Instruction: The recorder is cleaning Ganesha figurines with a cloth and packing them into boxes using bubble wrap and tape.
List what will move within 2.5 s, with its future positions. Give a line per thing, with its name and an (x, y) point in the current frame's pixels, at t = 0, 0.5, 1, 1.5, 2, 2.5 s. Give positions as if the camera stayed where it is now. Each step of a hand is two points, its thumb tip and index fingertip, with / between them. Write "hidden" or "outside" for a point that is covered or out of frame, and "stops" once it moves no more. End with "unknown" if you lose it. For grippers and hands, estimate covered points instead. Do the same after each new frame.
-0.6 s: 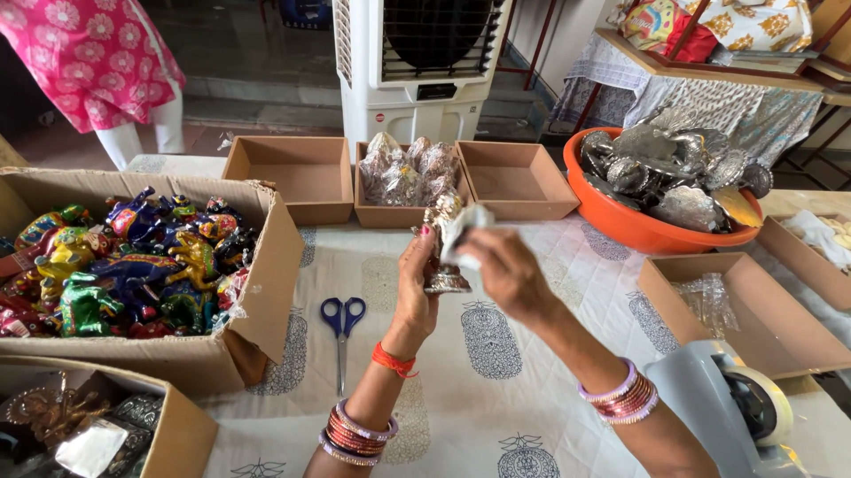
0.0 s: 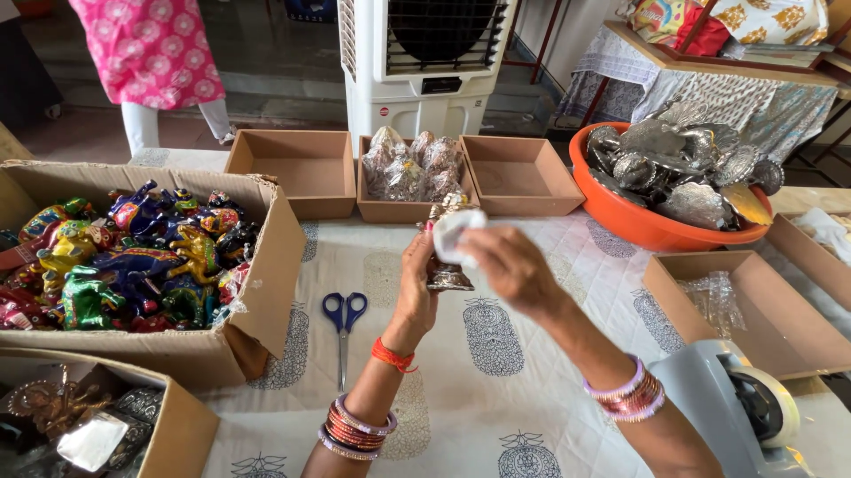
small white cloth: (456, 234) (466, 207) (454, 219) (441, 233) (451, 206) (453, 208)
left hand: (426, 230)/(448, 234) (408, 230)/(465, 250) (397, 235)/(443, 262) (393, 233)/(441, 238) (394, 233)/(441, 253) (395, 234)/(439, 258)
right hand: (469, 249)/(462, 243) (482, 227)/(467, 213) (466, 244)/(452, 235) (452, 257)/(437, 252) (467, 227)/(449, 219) (461, 235)/(442, 224)

